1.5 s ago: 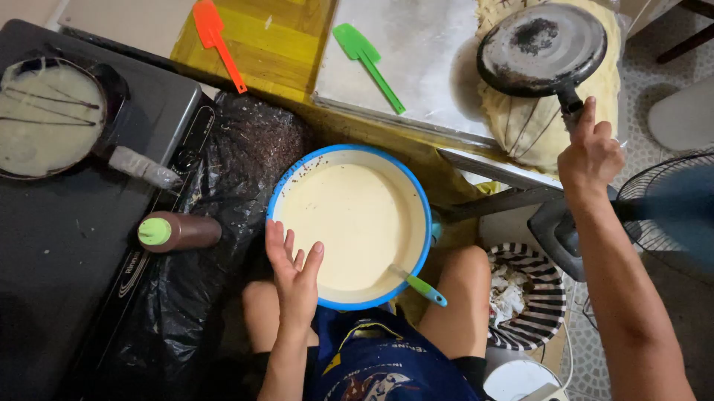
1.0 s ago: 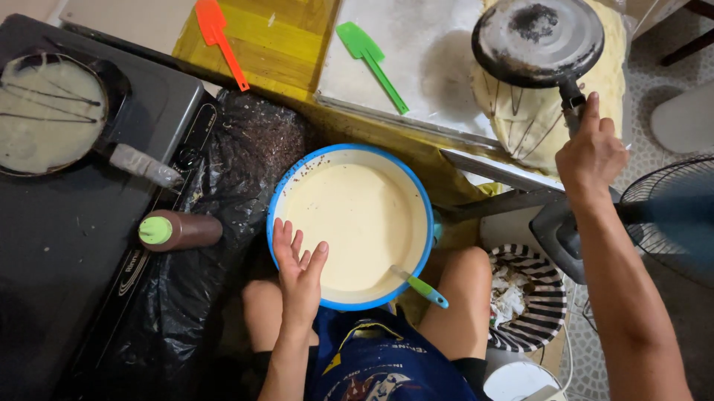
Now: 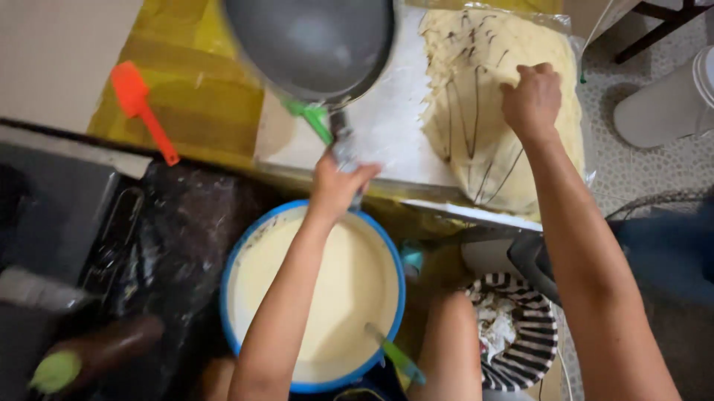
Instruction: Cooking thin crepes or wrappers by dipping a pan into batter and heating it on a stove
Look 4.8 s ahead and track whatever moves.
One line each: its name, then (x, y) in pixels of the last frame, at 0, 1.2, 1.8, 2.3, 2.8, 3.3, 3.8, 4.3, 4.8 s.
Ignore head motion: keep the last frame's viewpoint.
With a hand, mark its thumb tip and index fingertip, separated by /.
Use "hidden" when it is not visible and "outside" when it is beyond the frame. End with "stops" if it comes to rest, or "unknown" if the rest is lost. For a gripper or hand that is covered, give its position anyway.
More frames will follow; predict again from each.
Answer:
small frying pan with wrapped handle: (312, 39) outside outside (170, 378) (308, 342) (131, 368) outside (264, 319) (262, 323)
chocolate squeeze bottle with green cap: (100, 351) (100, 351) (100, 351) (257, 368) (361, 364) (254, 323) (161, 355) (77, 385) (77, 385)
ladle with green handle: (390, 350) (390, 350) (390, 350) (390, 350) (390, 350) (390, 350) (378, 336) (366, 323) (365, 371)
left hand: (382, 167)/(365, 162) (448, 105)/(426, 99) outside outside outside outside outside outside outside
right hand: (504, 88)/(519, 71) (515, 138)/(520, 116) (183, 376)/(169, 299) (248, 383)/(250, 304) (363, 348)/(378, 329) (253, 319)/(274, 263) (246, 331)/(218, 300) (414, 293)/(415, 293) (456, 310)/(455, 305)

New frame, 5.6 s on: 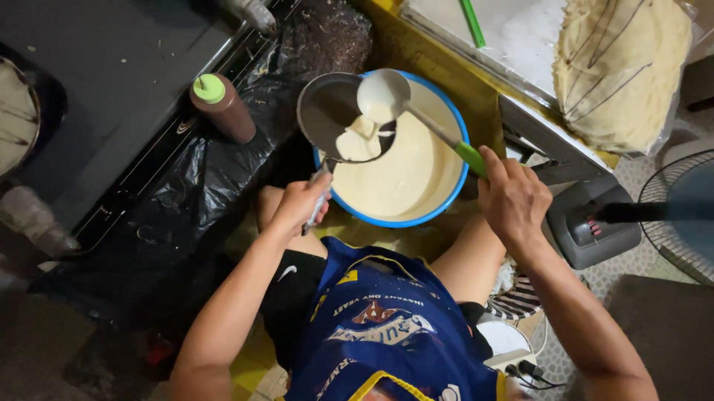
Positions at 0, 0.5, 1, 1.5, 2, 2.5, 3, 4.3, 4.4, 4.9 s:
small frying pan with wrapped handle: (344, 118) (344, 109) (407, 153) (426, 147) (408, 139) (389, 150) (357, 158) outside outside hidden
small frying pan with wrapped handle: (13, 117) (13, 117) (13, 117) (13, 117) (13, 117) (13, 117) (13, 117) (324, 3) (392, 39) (668, 28)
ladle with green handle: (424, 119) (410, 133) (436, 146) (463, 152) (464, 146) (428, 203) (424, 217) (442, 223) stops
left hand: (329, 174)/(329, 197) (359, 203)/(361, 214) (376, 206)/(364, 223) (375, 225)/(367, 239) (361, 211)/(340, 223) (331, 206)/(318, 200) (324, 206)/(326, 209) (62, 186)/(92, 187) (67, 183)/(87, 183) unknown
right hand: (484, 181)/(484, 148) (482, 194)/(477, 164) (481, 205)/(489, 183) (504, 218)/(511, 191) (499, 207)/(505, 187) (461, 230)/(456, 224) (438, 233)/(445, 223) (412, 155)/(372, 136) (466, 176)/(424, 154) (625, 140)/(672, 104)

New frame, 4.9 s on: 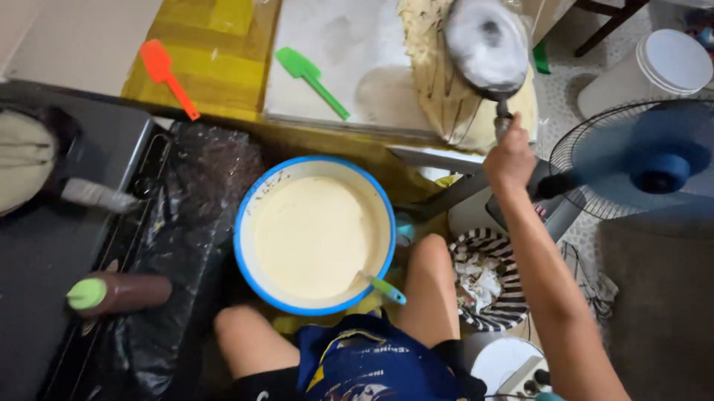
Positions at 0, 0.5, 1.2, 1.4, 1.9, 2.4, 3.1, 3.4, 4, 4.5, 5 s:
small frying pan with wrapped handle: (486, 47) (464, 38) (49, 400) outside (306, 262) (329, 253) (84, 368) (265, 265) (294, 241) (284, 224) (276, 226)
chocolate squeeze bottle with green cap: (121, 293) (121, 293) (121, 293) (125, 284) (312, 278) (351, 293) (148, 264) (128, 279) stops
ladle with green handle: (382, 287) (382, 287) (382, 287) (382, 287) (382, 287) (382, 287) (379, 276) (378, 271) (379, 249) (314, 251) (296, 242)
right hand: (503, 148)/(519, 109) (502, 120)/(512, 90) (179, 306)/(189, 265) (133, 316)/(130, 246) (327, 301)/(315, 252) (360, 304)/(358, 260) (170, 288)/(165, 232) (395, 264)/(410, 270) (441, 244)/(429, 232) (397, 267)/(379, 243) (387, 260)/(364, 238)

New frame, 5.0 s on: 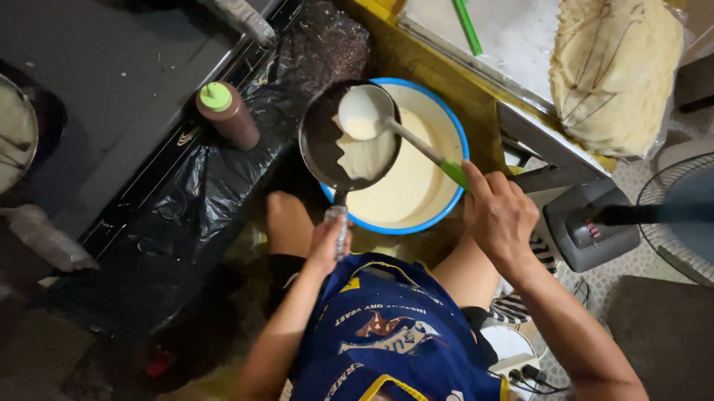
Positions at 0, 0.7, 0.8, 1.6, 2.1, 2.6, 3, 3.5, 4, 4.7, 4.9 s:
small frying pan with wrapped handle: (245, 18) (245, 18) (245, 18) (245, 18) (245, 18) (245, 18) outside outside (648, 70) (614, 41) (407, 33)
small frying pan with wrapped handle: (349, 136) (404, 168) (414, 168) (381, 162) (381, 168) (377, 145) (355, 103) outside outside stops
ladle with green handle: (407, 136) (434, 160) (438, 161) (461, 166) (428, 209) (434, 218) (439, 225) stops
left hand: (343, 216)/(349, 225) (374, 217)/(362, 225) (375, 225)/(363, 232) (348, 222)/(333, 221) (317, 220)/(316, 206) (328, 215)/(320, 204) (345, 189)/(345, 199) (221, 11)/(237, 28) (271, 88)/(324, 90) (410, 188)/(402, 177) (448, 182)/(424, 146)
right hand: (473, 193)/(465, 162) (476, 217)/(479, 193) (478, 218)/(481, 193) (494, 216)/(497, 197) (453, 224)/(448, 226) (406, 186)/(411, 173) outside/(213, 20) (467, 14)/(429, 16) (574, 181)/(589, 165) (582, 139)/(591, 134) (450, 167)/(429, 176)

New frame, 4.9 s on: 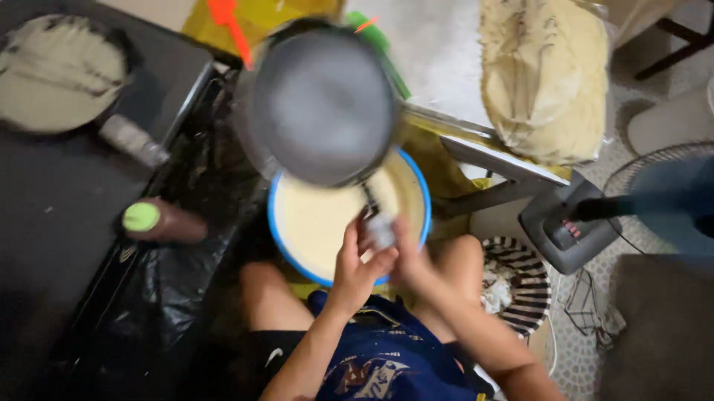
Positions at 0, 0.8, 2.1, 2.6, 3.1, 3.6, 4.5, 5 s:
small frying pan with wrapped handle: (324, 106) (184, 269) outside (292, 231) (308, 214) (310, 205) (348, 202) (367, 220)
chocolate squeeze bottle with green cap: (164, 222) (282, 224) (150, 222) (157, 222) stops
ladle with green handle: (411, 268) (411, 268) (411, 268) (391, 250) (419, 235) (361, 221) (356, 227) (399, 204)
left hand: (392, 250)/(367, 210) (237, 359)/(241, 371) outside (296, 307)/(290, 330) (291, 280)/(270, 291) (297, 257)/(302, 276) (332, 248)/(339, 270) (342, 290)/(335, 303)
right hand: (401, 219)/(385, 228) (277, 239)/(278, 180) (155, 246)/(162, 196) (428, 250)/(428, 253) (478, 241)/(473, 226) (439, 245)/(429, 221) (424, 260)/(421, 233) (447, 245)/(450, 223)

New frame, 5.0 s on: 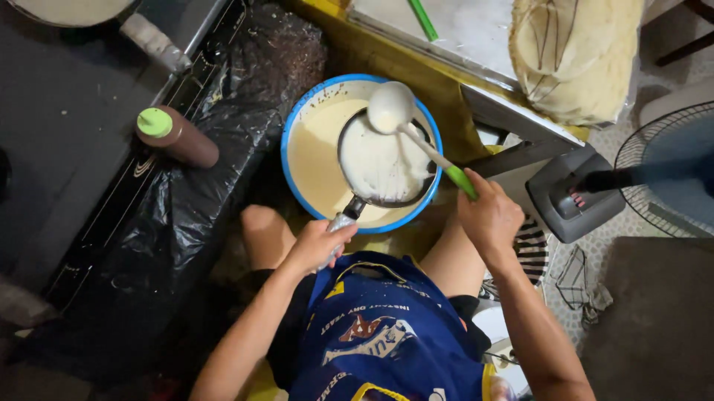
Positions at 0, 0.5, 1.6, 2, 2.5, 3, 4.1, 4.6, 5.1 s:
small frying pan with wrapped handle: outside outside outside outside outside outside (426, 103) (559, 44) (565, 39)
small frying pan with wrapped handle: (387, 158) (387, 156) (366, 151) (350, 147) (353, 160) (363, 158) outside hidden hidden
ladle with green handle: (422, 141) (421, 138) (397, 146) (416, 176) (402, 217) hidden (417, 223) stops
left hand: (355, 228)/(346, 241) (351, 230)/(349, 243) (342, 227)/(336, 238) (302, 224)/(287, 224) (309, 228)/(299, 227) (298, 249)/(338, 251) outside unknown
right hand: (462, 193)/(467, 171) (461, 191)/(468, 167) (435, 198)/(441, 177) (452, 212)/(457, 194) (425, 226)/(425, 224) (131, 264)/(132, 259) (477, 206)/(455, 193) (556, 138)/(577, 107) (573, 137)/(591, 101)

